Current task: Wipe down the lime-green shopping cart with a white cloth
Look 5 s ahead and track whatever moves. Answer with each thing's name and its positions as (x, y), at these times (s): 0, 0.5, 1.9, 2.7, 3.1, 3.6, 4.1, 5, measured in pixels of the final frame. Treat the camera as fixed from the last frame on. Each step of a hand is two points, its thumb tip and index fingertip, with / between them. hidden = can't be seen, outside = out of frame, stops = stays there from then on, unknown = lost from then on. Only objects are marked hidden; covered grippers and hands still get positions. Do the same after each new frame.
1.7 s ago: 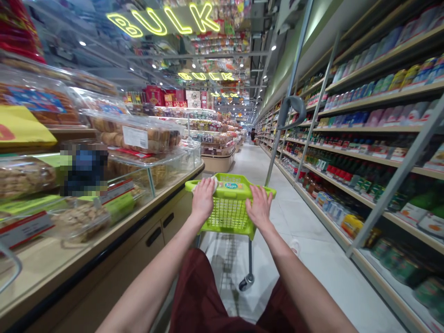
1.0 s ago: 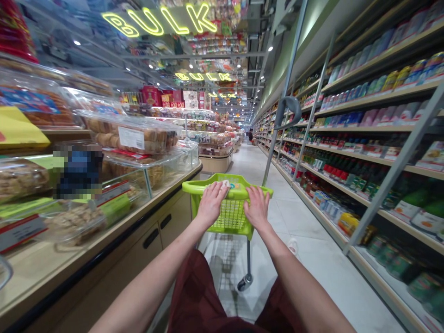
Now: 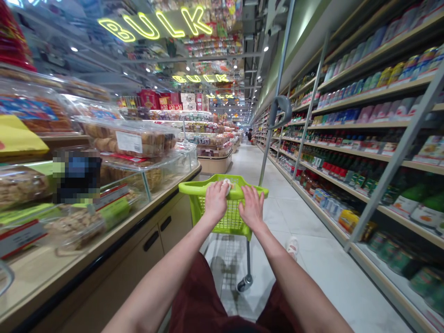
white cloth: (227, 186) (222, 186) (241, 188) (232, 185) (256, 185) (249, 186) (245, 188) (264, 189)
left hand: (224, 193)/(229, 185) (216, 195)/(223, 184) (241, 193)/(239, 178) (226, 196)/(225, 186) (226, 198)/(226, 186) (218, 200)/(220, 187) (235, 202)/(236, 190) (228, 202)/(230, 192)
right hand: (243, 203)/(242, 188) (244, 203)/(244, 187) (243, 198)/(240, 186) (233, 190)/(230, 182) (256, 190)/(253, 183) (252, 191)/(246, 185) (247, 191)/(241, 186) (265, 186)/(264, 183)

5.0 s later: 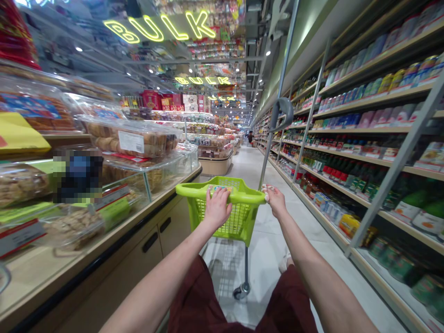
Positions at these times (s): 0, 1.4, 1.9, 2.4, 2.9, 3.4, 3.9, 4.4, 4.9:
lime-green shopping cart: (221, 215) (226, 213) (226, 213) (229, 214) stops
white cloth: (266, 192) (251, 193) (243, 194) (241, 193) (249, 192) (227, 205) (199, 196) (219, 196) (235, 207)
left hand: (230, 205)/(231, 195) (237, 209)/(242, 193) (224, 207)/(225, 190) (219, 205)/(219, 189) (212, 206)/(214, 191) (232, 216)/(225, 191) (195, 198)/(198, 187) (215, 202)/(217, 189) (234, 206)/(239, 201)
right hand: (267, 190)/(265, 187) (254, 201)/(247, 190) (247, 202)/(241, 191) (247, 201)/(239, 189) (250, 204)/(243, 191) (230, 200)/(224, 193) (240, 203)/(235, 200) (244, 206)/(239, 203) (248, 204)/(243, 199)

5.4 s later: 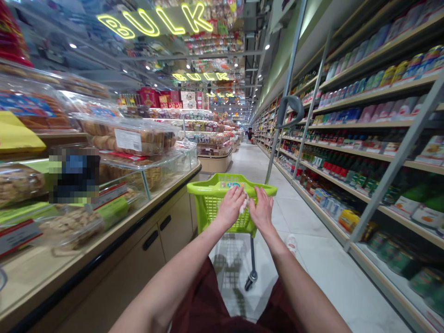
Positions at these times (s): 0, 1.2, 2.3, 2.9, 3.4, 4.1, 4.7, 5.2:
white cloth: (243, 203) (229, 201) (238, 200) (229, 198) (224, 200) (242, 201) (241, 189) (240, 191)
left hand: (242, 203)/(246, 196) (226, 201)/(232, 192) (232, 200)/(239, 193) (227, 198)/(233, 189) (219, 200)/(226, 191) (242, 212)/(240, 186) (221, 199)/(221, 185) (223, 199)/(222, 185)

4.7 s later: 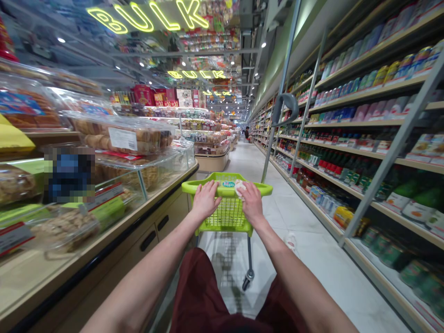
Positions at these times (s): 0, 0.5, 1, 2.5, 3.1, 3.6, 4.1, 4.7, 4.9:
lime-green shopping cart: (226, 208) (227, 208) (224, 210) (236, 204) (236, 205) (232, 206) (231, 210) stops
white cloth: (239, 188) (239, 190) (260, 187) (251, 185) (257, 191) (273, 191) (272, 197) (261, 201) (270, 199)
left hand: (220, 198)/(219, 184) (221, 199)/(220, 184) (211, 194)/(208, 185) (236, 198)/(232, 190) (257, 201)/(247, 197) (262, 207)/(253, 199) (271, 207)/(264, 203) (254, 209)/(248, 204) (250, 210)/(249, 202)
right hand: (247, 198)/(238, 190) (247, 203)/(238, 191) (264, 198)/(259, 186) (254, 195)/(247, 183) (261, 197)/(255, 187) (280, 199)/(274, 189) (278, 204)/(271, 194) (264, 206)/(258, 203) (273, 204)/(265, 200)

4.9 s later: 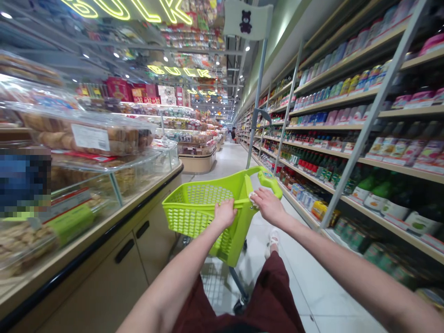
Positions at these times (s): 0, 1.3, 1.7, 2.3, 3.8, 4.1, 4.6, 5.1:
white cloth: (253, 198) (241, 220) (233, 226) (221, 227) (250, 203) (237, 240) (244, 220) (251, 203)
left hand: (234, 209)/(233, 201) (242, 216)/(246, 213) (239, 229)/(237, 224) (227, 233)/(226, 224) (232, 244)/(231, 227) (230, 249)/(231, 232) unknown
right hand: (256, 203)/(249, 199) (240, 230)/(240, 215) (239, 235)/(237, 220) (231, 236)/(229, 221) (253, 218)/(248, 207) (240, 247)/(233, 240) (249, 229)/(244, 219) (255, 216)/(251, 205)

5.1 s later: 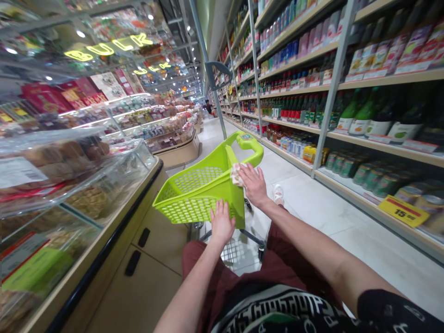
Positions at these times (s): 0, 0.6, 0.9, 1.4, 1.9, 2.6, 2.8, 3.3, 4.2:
white cloth: (237, 174) (242, 172) (237, 197) (243, 172) (246, 180) (247, 173) (239, 182) (249, 166) (237, 185)
left hand: (232, 218)/(227, 203) (233, 217)/(228, 202) (234, 217)/(231, 202) (235, 210)/(231, 194) (232, 211)/(227, 196) (233, 208)/(228, 192) (234, 205)/(230, 188) stops
right hand: (244, 185)/(237, 176) (249, 184)/(241, 174) (245, 203)/(236, 196) (251, 181)/(243, 171) (255, 190)/(247, 180) (254, 185)/(247, 174) (247, 188)/(238, 180) (255, 180)/(248, 168) (246, 193)/(236, 184)

